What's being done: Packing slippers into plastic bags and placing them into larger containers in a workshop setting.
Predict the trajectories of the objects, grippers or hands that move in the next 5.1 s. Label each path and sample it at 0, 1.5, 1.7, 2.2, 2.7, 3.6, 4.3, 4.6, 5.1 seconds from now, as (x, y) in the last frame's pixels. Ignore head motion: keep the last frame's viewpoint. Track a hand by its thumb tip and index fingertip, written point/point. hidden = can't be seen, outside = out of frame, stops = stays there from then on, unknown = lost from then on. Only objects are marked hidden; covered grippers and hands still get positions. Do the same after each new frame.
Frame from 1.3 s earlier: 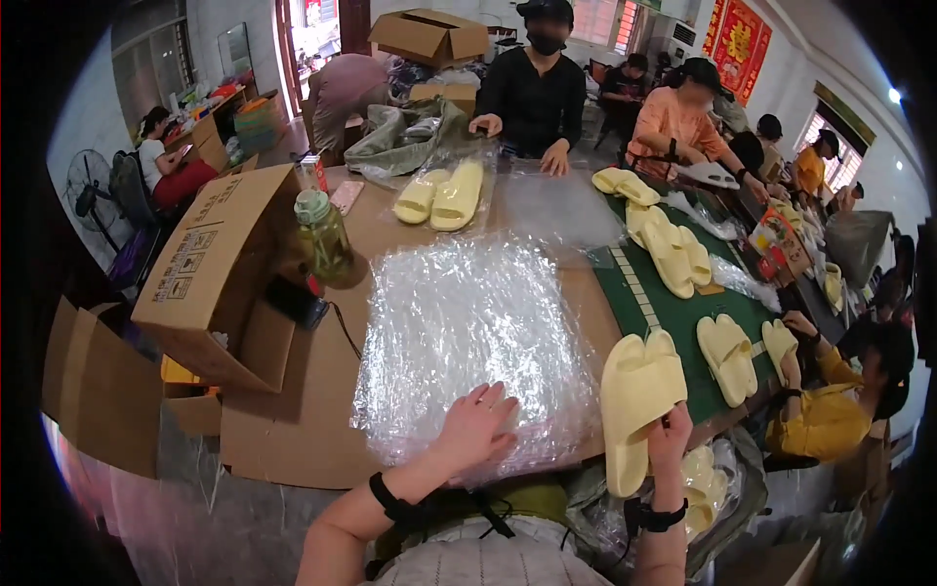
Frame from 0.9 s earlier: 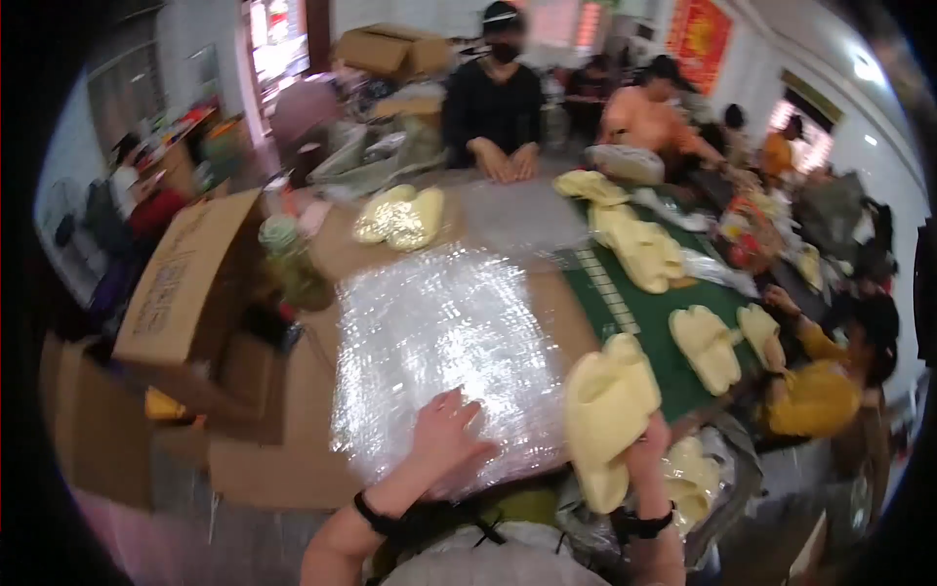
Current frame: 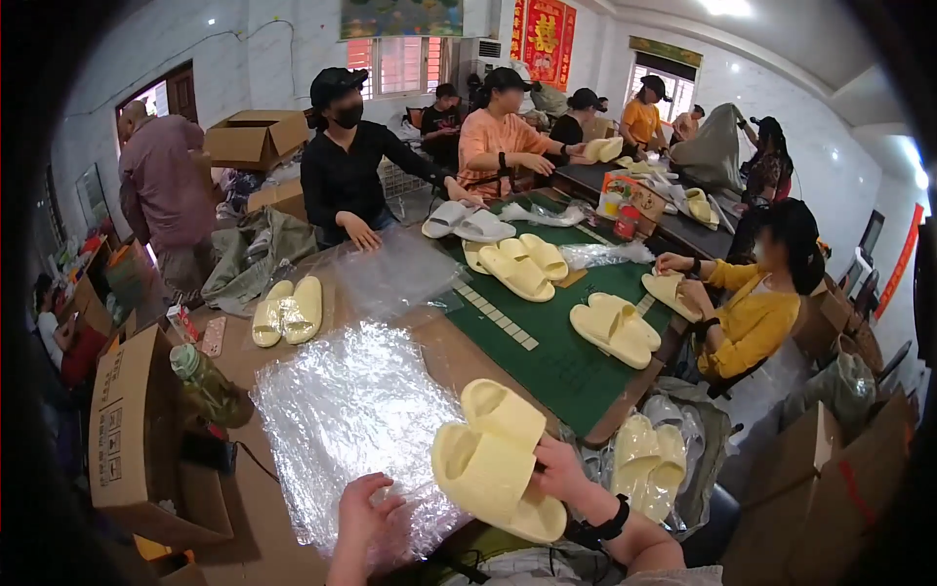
pair of yellow slippers: (495, 461) (459, 491) (438, 478) (366, 416) (362, 425) stops
clear plastic bag: (359, 432) (359, 444) (363, 437) (378, 430) (376, 442) stops
left hand: (402, 503)/(389, 486) (412, 484)/(406, 469) (424, 491)/(422, 472) (411, 511)/(414, 490) (363, 502)/(342, 477) (407, 524)/(365, 473) (397, 522)/(364, 478) (394, 527)/(352, 475) (555, 559)/(576, 529)
right hand: (516, 468)/(510, 446) (463, 495)/(473, 486) (444, 480)/(455, 475) (357, 419)/(370, 417) (435, 517)/(419, 491) (439, 487)/(420, 462) (431, 475)/(430, 461) (543, 468)/(544, 460) (714, 467)/(725, 471)

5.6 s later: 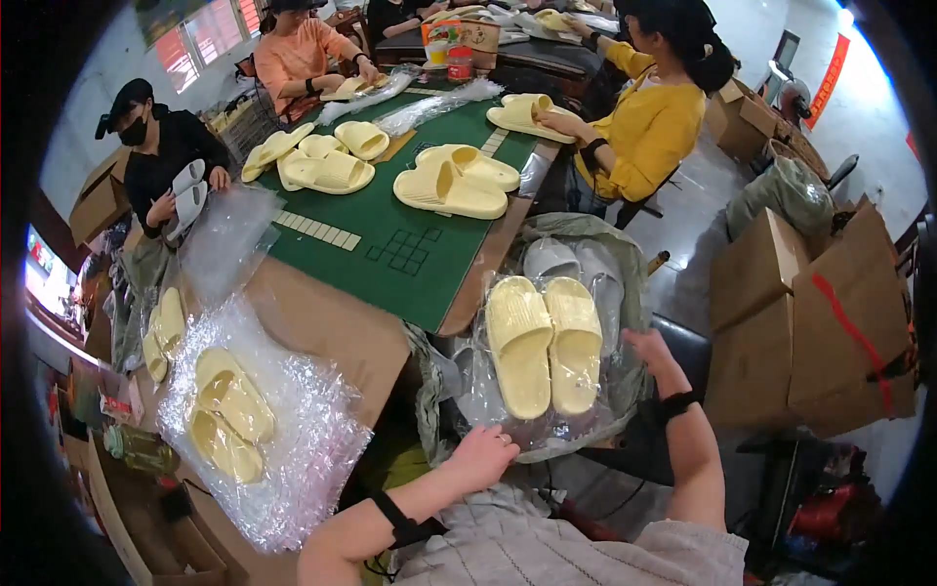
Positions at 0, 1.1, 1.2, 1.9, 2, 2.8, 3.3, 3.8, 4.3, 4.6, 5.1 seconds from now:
gray-green woven sack: (539, 344) (544, 351) (538, 351) (492, 351) (492, 350) (486, 356) (495, 349) (495, 347) (535, 360) (525, 366) (523, 352)
bagged pair of yellow slippers: (543, 346) (553, 356) (543, 364) hidden hidden (469, 402) (452, 391) stops
left hand: (500, 466)/(510, 454) (466, 440)/(420, 396) (460, 440)/(426, 406) (422, 463)/(408, 439) (422, 463)/(409, 438) (428, 465)/(415, 439) (417, 463)/(402, 438) (420, 455)/(401, 431) (504, 473)/(517, 429) (504, 484)/(529, 466) (519, 478)/(534, 439)
right hand: (622, 333)/(620, 336) (559, 368)/(538, 291) (546, 388)/(521, 314) (444, 424)/(424, 391) (442, 426)/(423, 394) (511, 414)/(484, 372) (470, 420)/(450, 401) (526, 365)/(514, 352) (611, 314)/(617, 316) (633, 272)/(629, 275) (653, 245)/(668, 214)

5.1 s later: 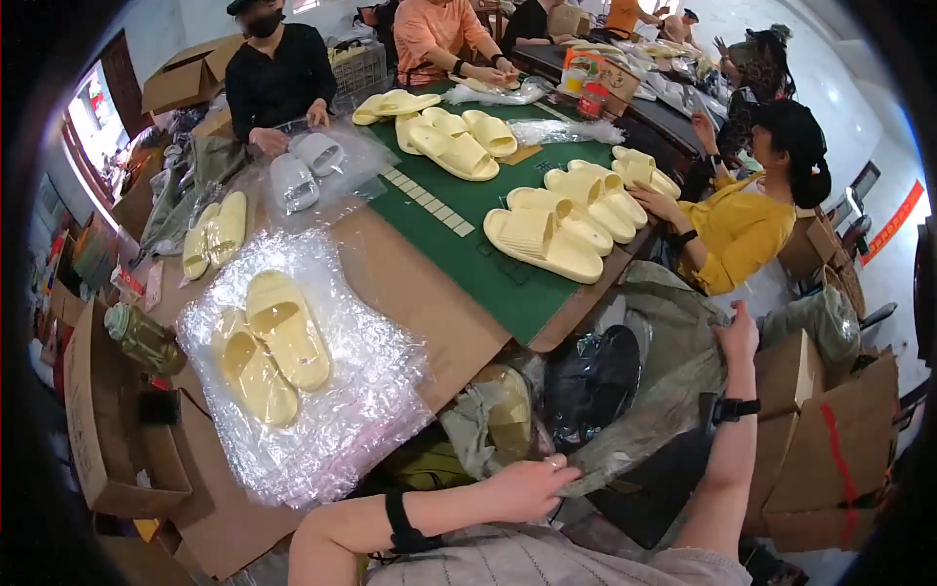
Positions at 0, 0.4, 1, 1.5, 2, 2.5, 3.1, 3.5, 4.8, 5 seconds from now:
pair of yellow slippers: (272, 346) (272, 346) (265, 346) (276, 340) (280, 338) (396, 296) (637, 336) (621, 394) (629, 364) (629, 364)
clear plastic bag: (287, 360) (287, 360) (278, 360) (287, 353) (291, 348) (401, 308) (637, 340) (621, 398) (627, 362) (627, 362)
gray-green woven sack: (589, 388) (561, 394) (561, 394) (561, 394) (561, 394) (561, 394) (561, 394) (561, 394) (600, 374) (597, 373)
left hand: (554, 499)/(578, 469) (472, 489)/(482, 439) (307, 440)/(265, 404) (316, 438)/(265, 407) (314, 445)/(264, 414) (327, 454)/(264, 415) (326, 457)/(260, 414) (323, 458)/(258, 416) (300, 459)/(249, 413) (297, 458)/(249, 413)
right hand: (713, 332)/(733, 310) (591, 325)/(589, 287) (269, 357)/(286, 337) (280, 337)/(286, 332) (271, 336)/(279, 330) (424, 290)/(427, 286) (652, 329)/(652, 334) (632, 380)/(642, 384) (741, 354)/(741, 366) (730, 360)/(731, 373)

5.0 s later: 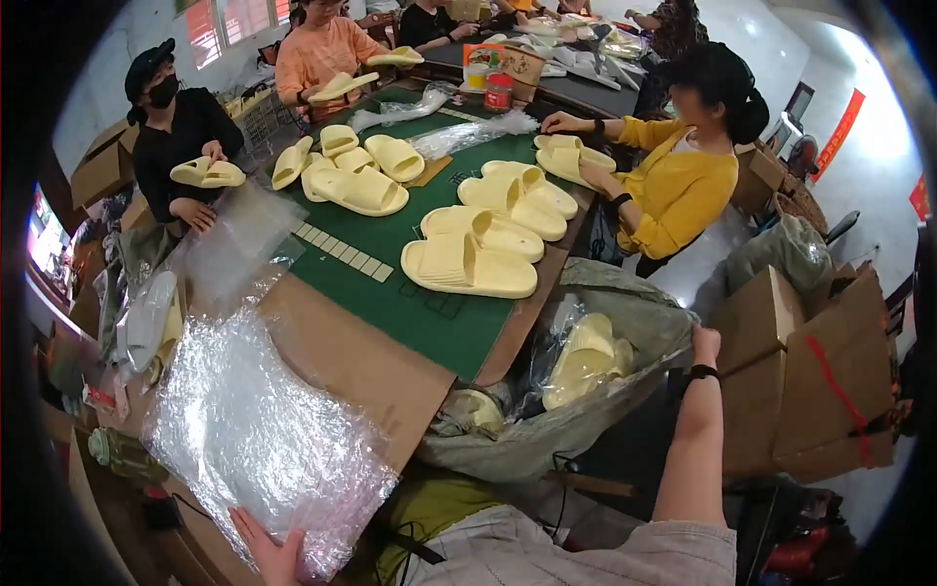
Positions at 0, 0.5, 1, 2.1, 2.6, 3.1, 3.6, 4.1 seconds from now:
pair of yellow slippers: (471, 252) (471, 252) (471, 252) (471, 252) (471, 252) (467, 250) (458, 260) (335, 371)
gray-green woven sack: (556, 374) (550, 377) (541, 394) (529, 442) stops
left hand: (295, 536)/(237, 507) (295, 534)/(236, 507) (302, 524)/(241, 502) (295, 519)/(237, 498) (310, 525)/(245, 505) unknown
right hand: (693, 321)/(697, 332) (639, 398)/(655, 378) (582, 439)/(579, 430) (603, 508)/(597, 497) (405, 374)/(401, 365) (486, 244)/(488, 229) (463, 248)/(480, 254) (346, 365)/(336, 354)

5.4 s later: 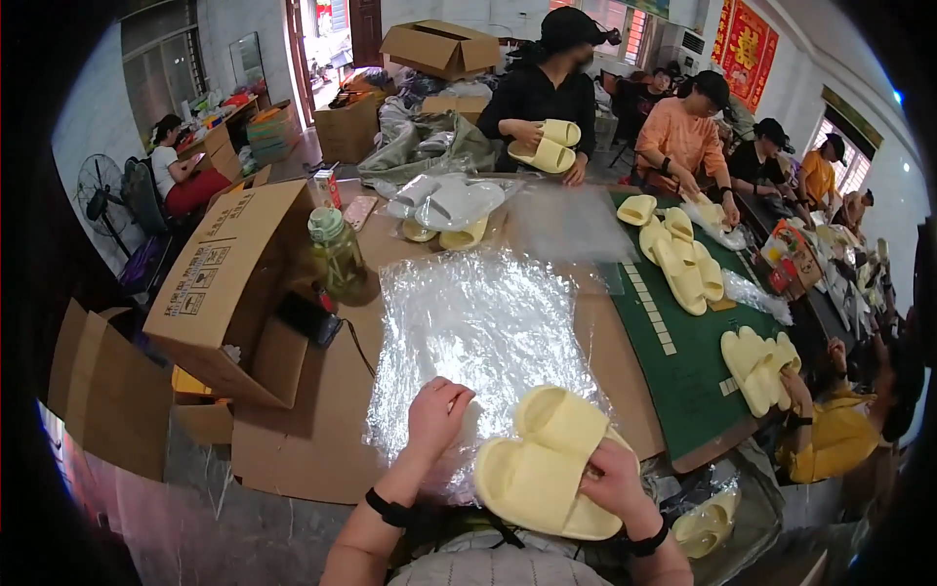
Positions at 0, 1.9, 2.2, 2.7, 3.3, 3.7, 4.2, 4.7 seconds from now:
pair of yellow slippers: (553, 466) (488, 366) (480, 330) (491, 343) stops
left hand: (471, 396)/(468, 395) (515, 459)/(520, 455) (461, 424)/(464, 422) (462, 445)/(455, 393) (391, 418)/(399, 407) (393, 434)/(396, 412) (386, 446)/(397, 418) (422, 447)/(421, 427)
right hand: (575, 474)/(573, 450) (504, 372)/(512, 371) (471, 331)/(489, 320) (533, 432)/(540, 409) (561, 428)/(561, 397) (562, 449)/(556, 419) (559, 443)/(556, 432) (576, 433)/(578, 417)

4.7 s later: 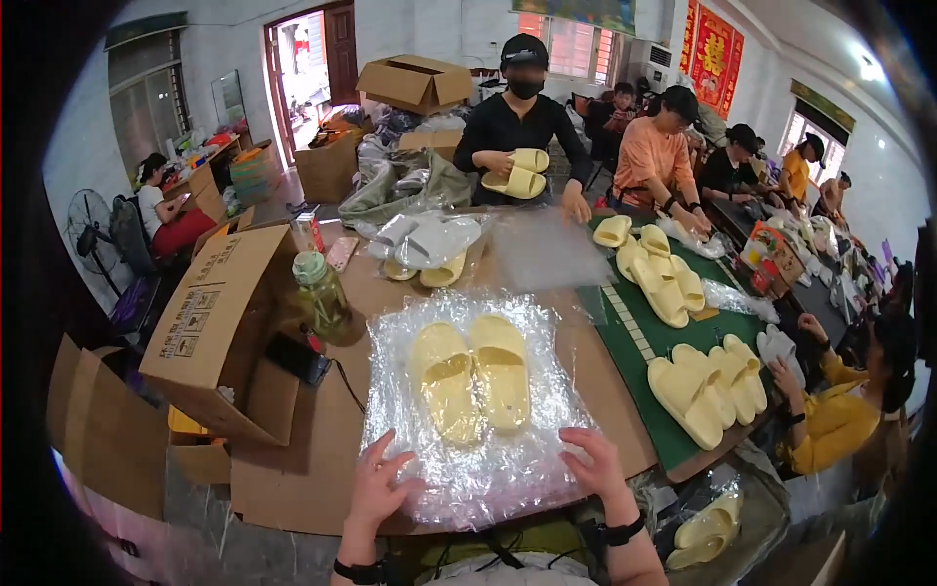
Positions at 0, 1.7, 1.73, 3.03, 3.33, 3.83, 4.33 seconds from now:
pair of yellow slippers: (470, 377) (470, 377) (470, 377) (462, 377) (464, 376) (537, 366) (752, 508)
clear plastic bag: (473, 398) (473, 392) (472, 393) (465, 392) (466, 388) (536, 376) (751, 513)
left hand: (415, 477)/(412, 458) (456, 476)/(443, 438) (455, 476)/(442, 438) unknown
right hand: (564, 453)/(564, 437) (471, 499)/(463, 458) (479, 496)/(474, 455) (454, 388)/(479, 382) (460, 375)/(473, 374) (544, 369)/(552, 370) (749, 493)/(754, 496)

